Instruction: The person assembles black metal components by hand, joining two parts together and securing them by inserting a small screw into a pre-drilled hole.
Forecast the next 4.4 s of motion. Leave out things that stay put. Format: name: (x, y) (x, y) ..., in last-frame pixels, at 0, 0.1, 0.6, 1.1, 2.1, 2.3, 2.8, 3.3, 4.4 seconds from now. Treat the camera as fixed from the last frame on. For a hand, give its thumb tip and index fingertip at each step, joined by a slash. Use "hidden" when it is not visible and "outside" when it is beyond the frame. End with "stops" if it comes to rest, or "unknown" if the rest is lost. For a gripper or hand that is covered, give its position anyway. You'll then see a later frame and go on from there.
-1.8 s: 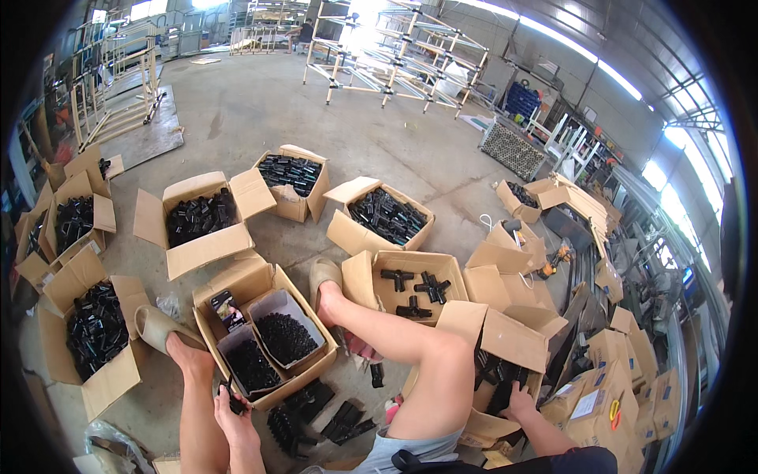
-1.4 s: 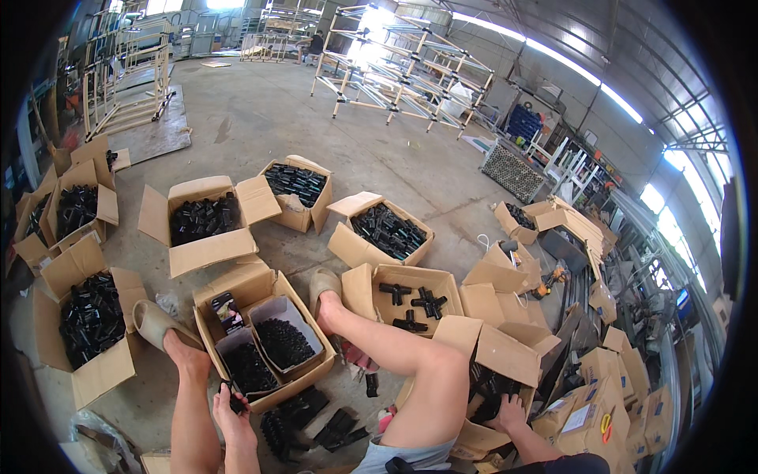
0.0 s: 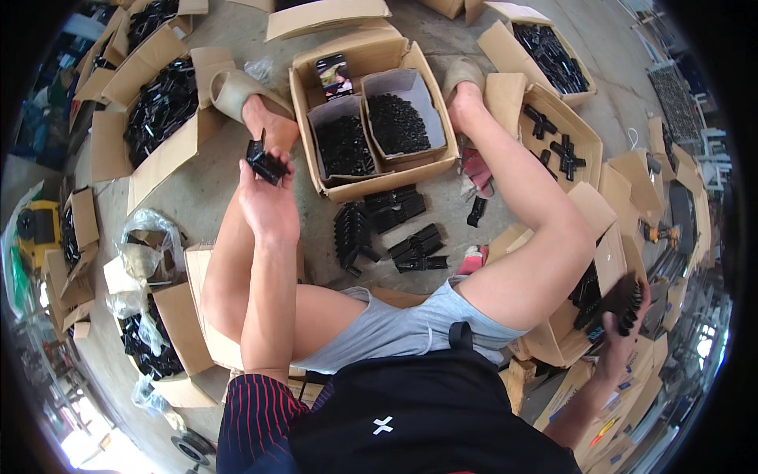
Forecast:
black metal angled clamp half: (265, 164) (254, 165) (248, 156) (284, 159) (375, 178) (376, 178) (368, 177) (353, 175) (262, 150)
black metal angled clamp half: hidden hidden hidden hidden (413, 169) (410, 168) (405, 162) (382, 173) hidden
stack of black metal clamp halves: (624, 303) (562, 276) (353, 234) (371, 238) stops
left hand: (239, 162)/(264, 151) (226, 167)/(250, 151) (238, 160)/(249, 157) (268, 159)/(284, 152) (371, 184)/(375, 173) (381, 191)/(387, 178) (384, 192)/(390, 177) (382, 197)/(379, 174) (283, 150)/(285, 144)
right hand: (601, 311)/(638, 277) (537, 290)/(586, 232) (360, 252)/(330, 230) (371, 260)/(360, 253) (395, 172)/(406, 163) (396, 175)/(405, 164) (400, 172)/(403, 149) (396, 172)/(392, 162) (352, 153)/(352, 145)

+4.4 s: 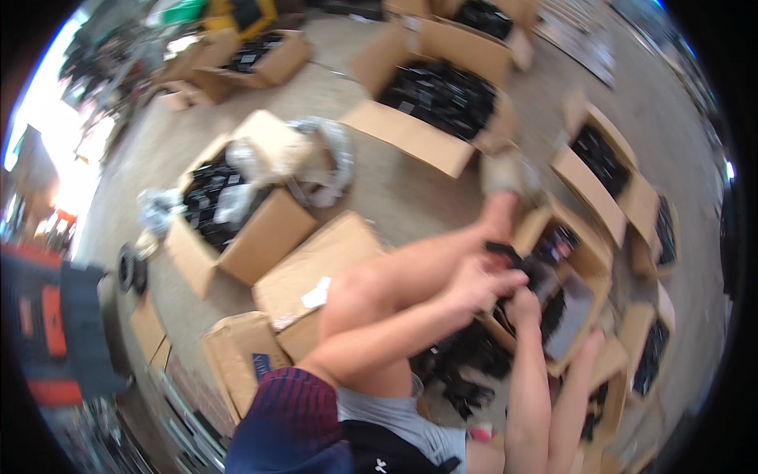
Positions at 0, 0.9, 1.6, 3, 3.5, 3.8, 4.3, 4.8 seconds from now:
black metal angled clamp half: (502, 252) (505, 265) (517, 289) (511, 303) (520, 289) (515, 278) (514, 284) (512, 285)
black metal angled clamp half: hidden (540, 298) (554, 302) (513, 314) (537, 290) (533, 275) (537, 284) (541, 291)
left hand: (519, 277)/(513, 266) (519, 284)/(521, 278) (523, 314)/(530, 303) (510, 305)/(512, 300) (513, 293)/(518, 288) (510, 284)/(514, 278) (513, 295)/(511, 286) (514, 306)/(510, 291)
right hand: (510, 298)/(513, 292) (539, 305)/(547, 297) (543, 314)/(547, 311) (524, 309)/(517, 303) (557, 298)/(550, 295) (536, 306)/(539, 304) (551, 312)/(550, 308) (532, 300)/(533, 297)

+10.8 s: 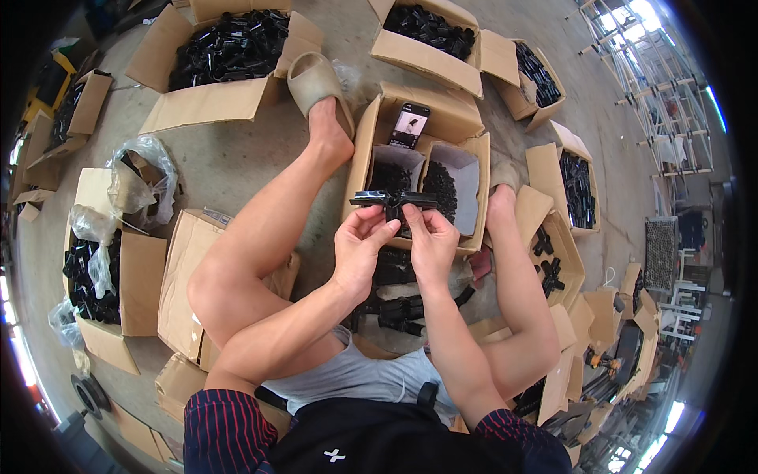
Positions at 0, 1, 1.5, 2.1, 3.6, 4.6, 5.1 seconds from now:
black metal angled clamp half: (373, 199) (393, 200) (384, 195) (382, 188) (415, 238) (345, 173) (344, 169)
black metal angled clamp half: (417, 200) (434, 212) (429, 221) (392, 219) hidden hidden hidden
long black metal clamp half: hidden hidden hidden hidden (428, 251) (361, 174) (360, 172)
left hand: (393, 223)/(384, 210) (406, 224)/(401, 210) (398, 207)/(400, 188) (401, 208)/(398, 181) (423, 264)/(425, 233) (359, 194)/(345, 159) (367, 192)/(357, 166)
right hand: (405, 210)/(407, 213) (440, 214)/(428, 204) (435, 234)/(434, 222) (407, 290)/(408, 283) (443, 252)/(426, 245) (389, 197)/(388, 190) (391, 190)/(389, 182)

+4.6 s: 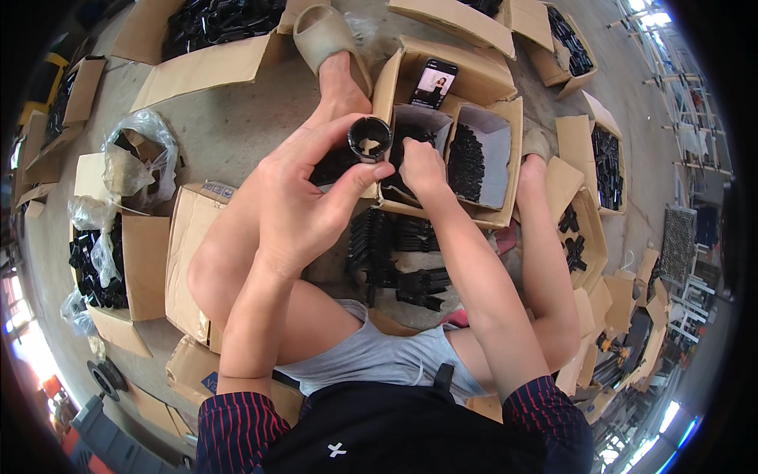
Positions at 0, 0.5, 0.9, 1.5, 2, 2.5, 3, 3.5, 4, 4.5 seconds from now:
black metal angled clamp half: (361, 140) (361, 135) (382, 144) (389, 152) (397, 154) (400, 157) (401, 159) (407, 162) (422, 176) (423, 201)
long black metal clamp half: (381, 141) (380, 139) (411, 181) (414, 187) (420, 189) (421, 193) (423, 199) (425, 200) (439, 177) (441, 202)
left hand: (379, 166)/(362, 122) (389, 163)/(377, 130) (394, 166)/(394, 141) (401, 174)/(403, 153) (404, 175)/(406, 158) (408, 177)/(409, 163) (411, 172)/(413, 171) (418, 179)/(418, 173) (429, 202)/(422, 167) (436, 223)/(433, 179)
right hand: (411, 160)/(409, 153) (413, 154)/(411, 145) (437, 175)/(447, 158) (424, 181)/(431, 168) (428, 184)/(433, 176) (432, 187)/(440, 180) (433, 184)/(438, 174) (432, 187)/(439, 178) (445, 196)/(451, 186) (431, 228)/(451, 201)

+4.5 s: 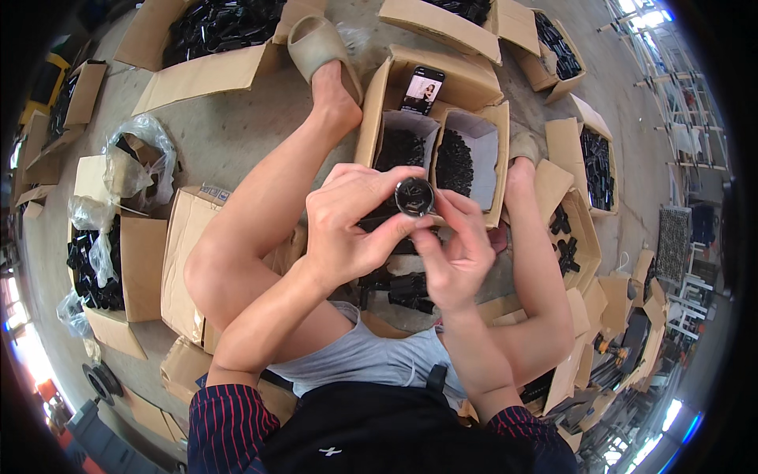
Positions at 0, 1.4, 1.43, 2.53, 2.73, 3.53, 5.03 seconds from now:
black metal angled clamp half: (406, 197) (409, 216) (409, 216) (416, 214) (415, 212) (419, 180) (421, 182)
left hand: (420, 217)/(416, 175) (391, 184)/(403, 188) (391, 185)/(402, 188) (398, 187)/(402, 182) (401, 191)/(397, 180) (405, 195)/(399, 180) (405, 198)/(400, 183)
right hand: (416, 224)/(434, 197) (449, 157)/(450, 151) (446, 157)/(447, 151) (445, 179)/(443, 174) (422, 201)/(426, 192) (424, 200)/(428, 194) (419, 201)/(427, 199)

